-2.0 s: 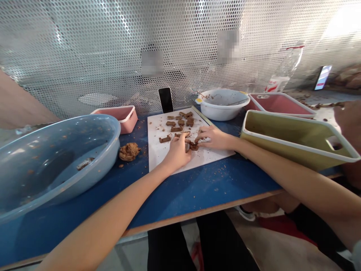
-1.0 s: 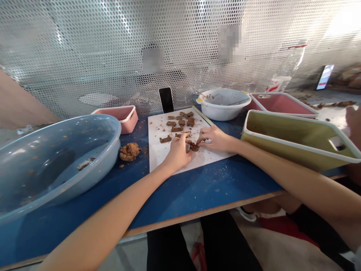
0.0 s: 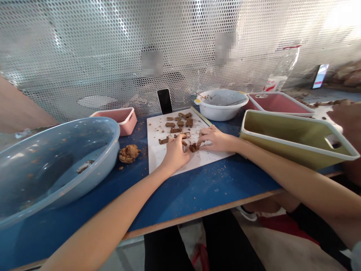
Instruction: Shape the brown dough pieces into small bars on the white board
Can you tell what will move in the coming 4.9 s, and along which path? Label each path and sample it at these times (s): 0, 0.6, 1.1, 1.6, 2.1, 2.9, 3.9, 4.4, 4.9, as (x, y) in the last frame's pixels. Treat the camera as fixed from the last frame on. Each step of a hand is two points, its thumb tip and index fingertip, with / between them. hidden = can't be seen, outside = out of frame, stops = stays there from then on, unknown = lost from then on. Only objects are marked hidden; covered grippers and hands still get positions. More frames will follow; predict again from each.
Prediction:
right hand: (198, 148)/(197, 147) (197, 150)/(194, 148) (196, 150)/(194, 150) (195, 151)/(193, 150) (195, 150)/(194, 149) (199, 153)/(193, 154) (200, 152)/(194, 151) stops

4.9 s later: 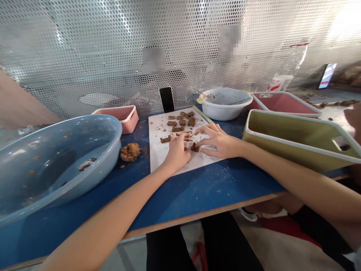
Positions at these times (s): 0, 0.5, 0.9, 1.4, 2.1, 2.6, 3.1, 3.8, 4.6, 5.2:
right hand: (201, 150)/(196, 149) (200, 151)/(196, 149) (199, 152)/(196, 149) (199, 152)/(197, 149) (199, 150)/(198, 143) (198, 151)/(196, 142) stops

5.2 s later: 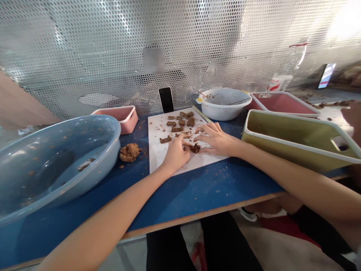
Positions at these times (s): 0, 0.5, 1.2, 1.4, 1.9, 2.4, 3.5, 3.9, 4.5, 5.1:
right hand: (198, 150)/(194, 142) (197, 152)/(193, 143) (200, 150)/(195, 140) (201, 150)/(196, 142) (207, 146)/(198, 145) (204, 149)/(197, 151) (201, 148)/(195, 146) (199, 151)/(196, 148) (205, 147)/(199, 149) (205, 148)/(197, 150)

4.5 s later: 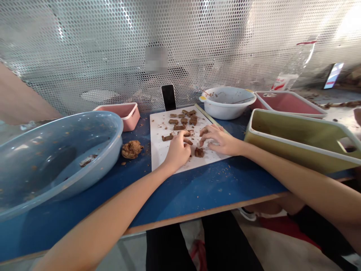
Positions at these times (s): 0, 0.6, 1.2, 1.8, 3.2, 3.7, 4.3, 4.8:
small brown dough lump: (199, 152) (199, 152) (199, 152) (199, 152) (199, 152) (199, 152) (199, 150) (199, 144)
right hand: (207, 146)/(201, 148) (208, 147)/(199, 149) (207, 147)/(199, 148) (206, 148)/(199, 149) (205, 148)/(199, 148) (198, 160)/(198, 150) (200, 157)/(196, 149) (198, 151)/(197, 145)

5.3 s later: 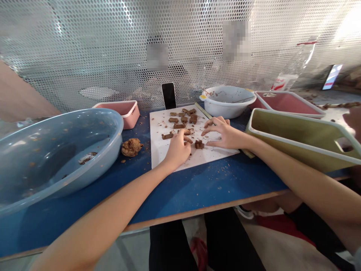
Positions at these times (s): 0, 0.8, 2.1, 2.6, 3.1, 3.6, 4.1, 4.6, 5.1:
left hand: (184, 144)/(191, 133) (185, 144)/(192, 141) (185, 144)/(192, 141) (189, 143)/(196, 147) (195, 147)/(201, 147) (195, 148)/(200, 147) (195, 146)/(201, 147) (186, 141)/(194, 140) (185, 141)/(194, 140)
right hand: (204, 145)/(201, 138) (202, 146)/(200, 146) (204, 145)/(198, 143) (211, 141)/(206, 143) (213, 141)/(207, 145) (212, 142)/(204, 146) (212, 142)/(205, 145) (200, 148)/(199, 139) (198, 149)/(199, 144)

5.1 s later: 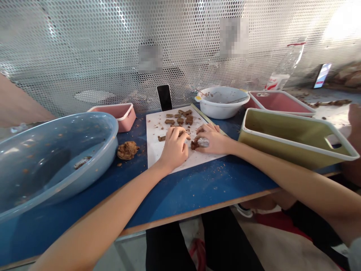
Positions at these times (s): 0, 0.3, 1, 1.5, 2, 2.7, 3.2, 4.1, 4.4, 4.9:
left hand: (181, 142)/(190, 141) (182, 142)/(191, 141) (181, 142)/(190, 140) (182, 143)/(190, 140) (181, 143)/(190, 141) (181, 143)/(191, 141) (181, 143)/(190, 141) (185, 144)/(190, 135) (185, 146)/(190, 137) (192, 153)/(195, 137)

